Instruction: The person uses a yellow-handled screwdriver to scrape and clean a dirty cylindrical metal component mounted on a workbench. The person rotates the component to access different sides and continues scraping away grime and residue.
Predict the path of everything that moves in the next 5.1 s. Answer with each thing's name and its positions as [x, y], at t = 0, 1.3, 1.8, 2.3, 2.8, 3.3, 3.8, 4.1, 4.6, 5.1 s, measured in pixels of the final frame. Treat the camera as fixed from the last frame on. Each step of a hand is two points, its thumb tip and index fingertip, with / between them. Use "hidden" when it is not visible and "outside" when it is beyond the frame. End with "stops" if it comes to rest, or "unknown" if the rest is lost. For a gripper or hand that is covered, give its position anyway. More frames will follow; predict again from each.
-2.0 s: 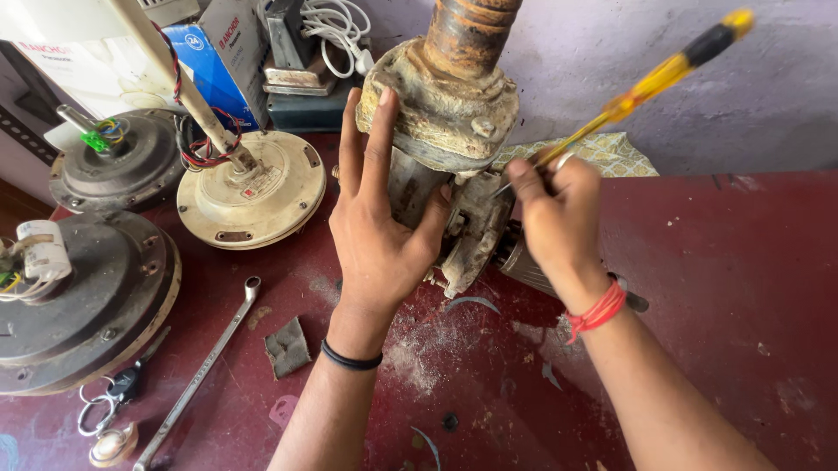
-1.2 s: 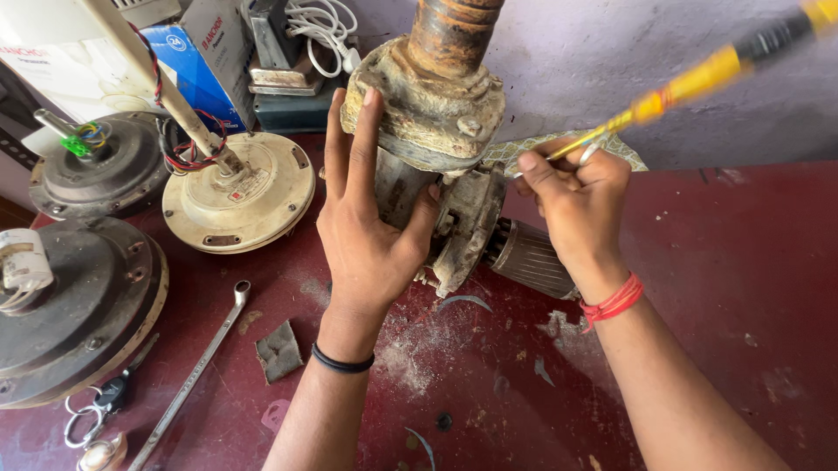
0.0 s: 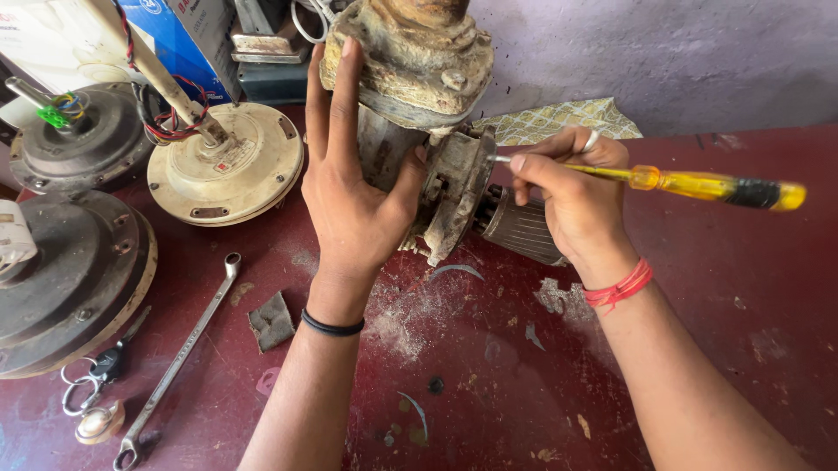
yellow-handled screwdriver: [644, 178] [637, 172] [636, 170] [636, 170] [643, 170] [640, 172] [636, 166] [633, 167] [634, 167] [641, 150]
left hand: [412, 153]/[348, 61] [413, 153]/[347, 58] [414, 153]/[348, 59] [414, 154]/[348, 58] [410, 155]/[346, 57] [406, 151]/[334, 61] [395, 150]/[348, 64] stops
right hand: [523, 158]/[539, 159] [517, 174]/[532, 175] [513, 172]/[528, 176] [523, 162]/[539, 168] [530, 161]/[548, 161] [518, 165]/[532, 167] [508, 179]/[517, 178] [504, 183]/[517, 184] [496, 187]/[507, 188] [508, 182]/[516, 186]

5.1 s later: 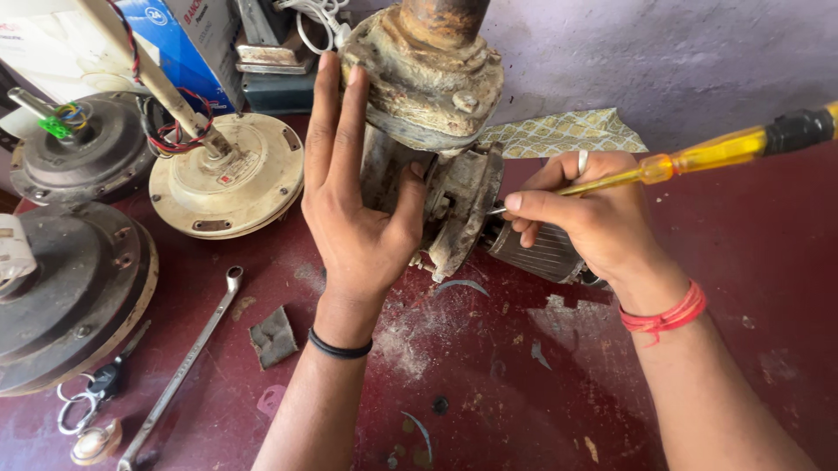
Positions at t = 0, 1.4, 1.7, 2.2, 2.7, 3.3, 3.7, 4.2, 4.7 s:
yellow-handled screwdriver: [657, 169] [653, 180] [657, 187] [656, 195] [663, 193] [668, 191] [660, 185] [665, 182] [645, 225]
right hand: [517, 199]/[526, 203] [510, 205]/[514, 206] [512, 200]/[518, 202] [507, 207]/[517, 207] [505, 206]/[516, 206] [527, 172]/[537, 174] [537, 165]/[549, 169] [523, 171]/[533, 173] [519, 177]/[536, 187]

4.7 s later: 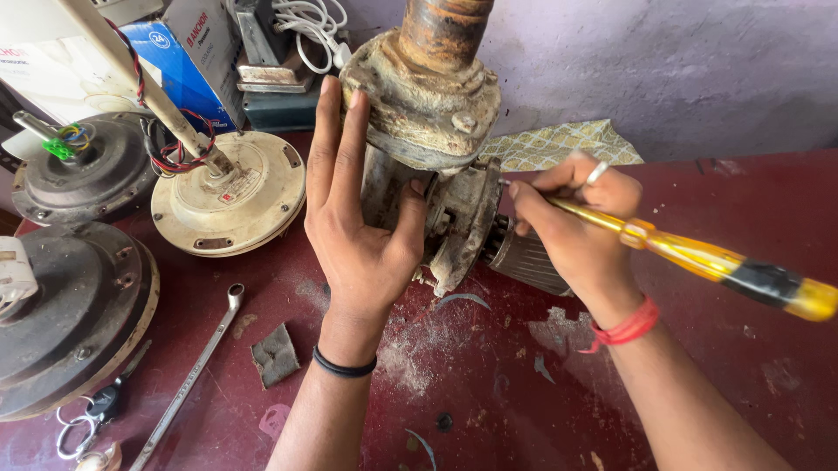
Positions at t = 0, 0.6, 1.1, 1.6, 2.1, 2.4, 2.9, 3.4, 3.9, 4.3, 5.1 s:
yellow-handled screwdriver: [638, 234] [636, 244] [616, 242] [617, 235] [649, 195] [637, 165] [640, 165] [633, 171] [620, 189] [634, 184] [620, 201]
right hand: [514, 188]/[531, 199] [514, 184]/[533, 199] [513, 187]/[527, 202] [517, 182]/[534, 200] [517, 179]/[532, 187] [516, 168]/[532, 174] [517, 167]/[533, 174] [514, 166]/[532, 174] [514, 167]/[527, 174] stops

